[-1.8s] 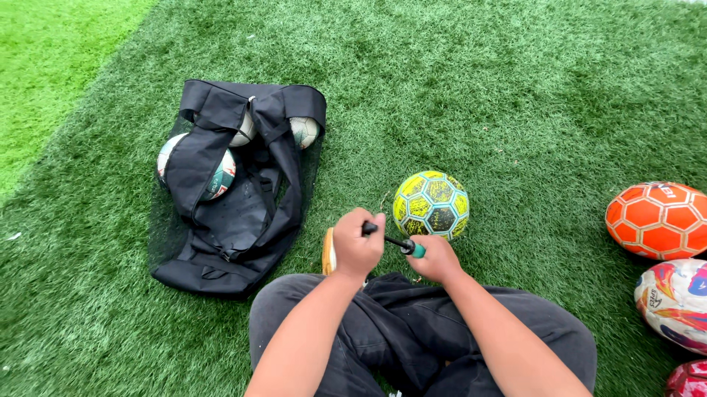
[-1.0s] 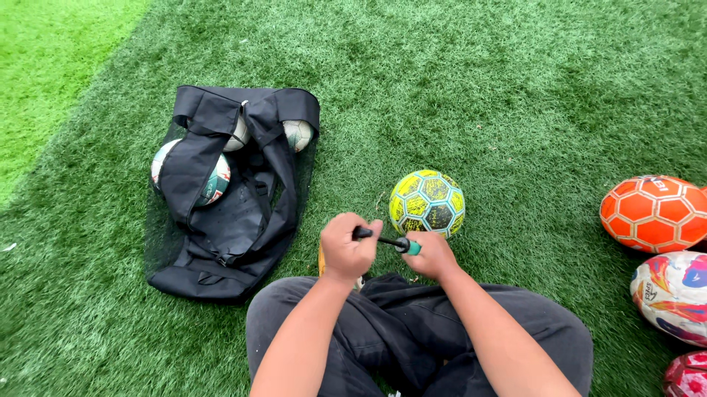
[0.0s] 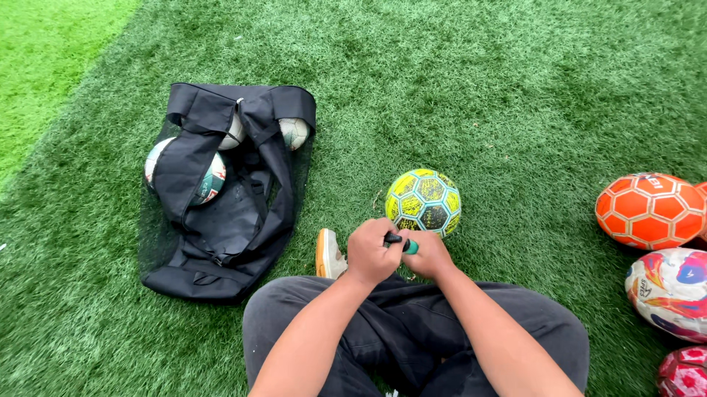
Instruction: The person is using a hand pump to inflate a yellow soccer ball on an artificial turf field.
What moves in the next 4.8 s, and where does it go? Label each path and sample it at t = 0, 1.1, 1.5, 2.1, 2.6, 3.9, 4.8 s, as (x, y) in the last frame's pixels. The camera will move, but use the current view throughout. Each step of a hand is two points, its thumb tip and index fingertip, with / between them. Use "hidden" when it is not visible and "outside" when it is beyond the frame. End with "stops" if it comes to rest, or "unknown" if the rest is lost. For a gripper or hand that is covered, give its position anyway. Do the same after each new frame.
green and black hand pump: (409, 246) (409, 245) (402, 246) (409, 246) (428, 231) (403, 255) (396, 251)
left hand: (406, 229)/(392, 238) (402, 226)/(390, 237) (367, 221)/(356, 233) (392, 219)/(382, 233) (408, 241)/(375, 193) (393, 257)/(391, 254) (395, 256)/(394, 254)
right hand: (401, 248)/(409, 249) (402, 248)/(407, 253) (399, 250)/(405, 250) (402, 251)/(410, 253) (404, 228)/(405, 236) (421, 239)/(410, 249) (443, 262)/(467, 275)

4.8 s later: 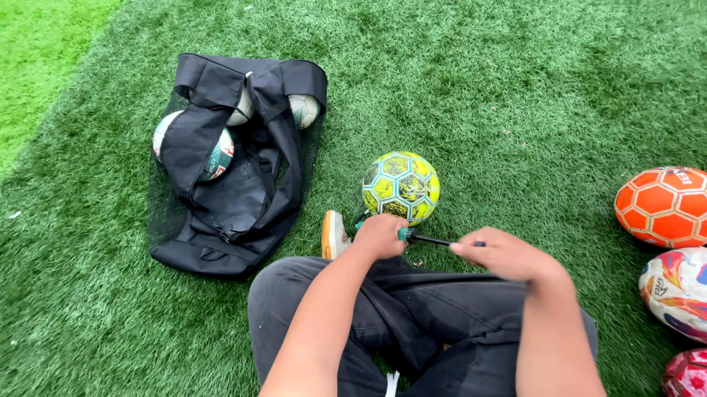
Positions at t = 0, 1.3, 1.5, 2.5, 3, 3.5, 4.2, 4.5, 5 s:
right hand: (453, 247)/(477, 261) (456, 259)/(485, 268) (414, 254)/(446, 259) (435, 258)/(466, 263) (431, 244)/(443, 267) (459, 242)/(492, 258) (458, 244)/(483, 262) (467, 243)/(499, 263) (411, 240)/(434, 254)

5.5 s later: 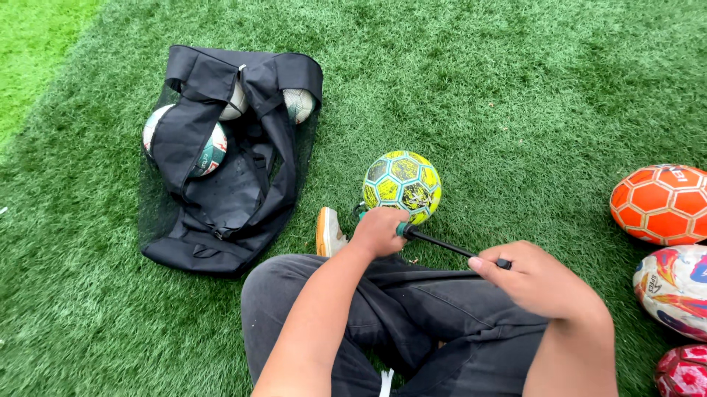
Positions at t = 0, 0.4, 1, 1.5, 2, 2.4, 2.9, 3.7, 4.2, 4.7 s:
yellow soccer ball: (402, 187) (402, 187) (402, 187) (402, 187) (406, 188) (394, 173) (382, 171) stops
green and black hand pump: (407, 230) (400, 228) (406, 229) (402, 239) (415, 250) (413, 248) (427, 236) (421, 237) (412, 237) (422, 239)
left hand: (403, 234)/(399, 228) (408, 244)/(411, 232) (402, 236)/(401, 230) (413, 250)/(419, 237) (445, 215)/(438, 162) (428, 189)/(390, 142) (431, 216)/(418, 177) (420, 245)/(413, 244) stops
right hand: (473, 259)/(501, 283) (414, 244)/(442, 256) (472, 261)/(496, 282) (416, 248)/(440, 260) (426, 261)/(439, 282) (440, 265)/(444, 274) (452, 248)/(450, 242) (509, 258)/(507, 255) (441, 239)/(442, 245) (483, 246)/(483, 257)

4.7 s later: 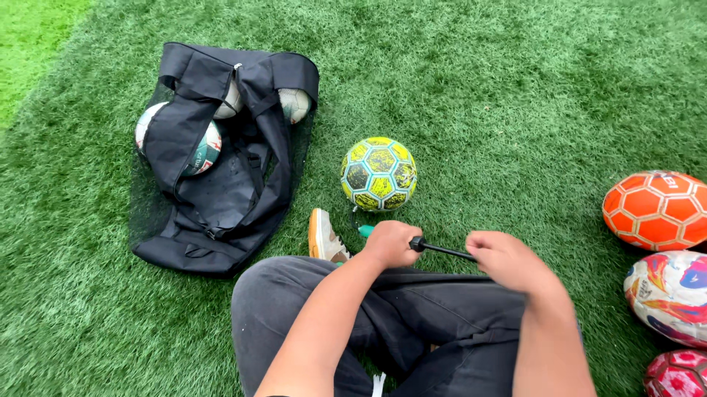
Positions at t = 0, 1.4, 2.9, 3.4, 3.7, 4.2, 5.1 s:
right hand: (476, 251)/(476, 262) (500, 250)/(498, 253) (443, 235)/(439, 241) (463, 248)/(460, 256) (498, 259)/(499, 263) (427, 240)/(433, 248) (459, 238)/(460, 244)

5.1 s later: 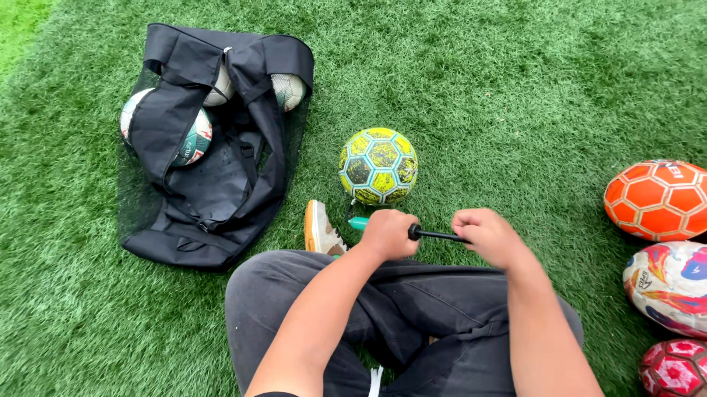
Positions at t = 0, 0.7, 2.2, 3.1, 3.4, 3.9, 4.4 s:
right hand: (460, 230)/(460, 236) (475, 244)/(475, 253) (500, 251)/(500, 254) (471, 255)/(463, 253) (491, 252)/(495, 256) (425, 221)/(425, 231) (477, 248)/(477, 256)

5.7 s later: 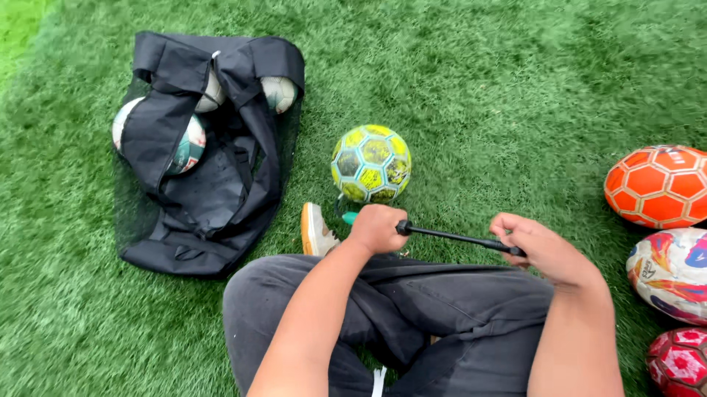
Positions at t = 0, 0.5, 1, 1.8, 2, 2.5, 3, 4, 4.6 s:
right hand: (510, 244)/(509, 244) (431, 226)/(429, 229) (464, 240)/(463, 244) (426, 225)/(431, 228) (427, 226)/(429, 227) (502, 241)/(505, 234) (426, 234)/(427, 232) (450, 232)/(454, 230) (462, 244)/(464, 245)

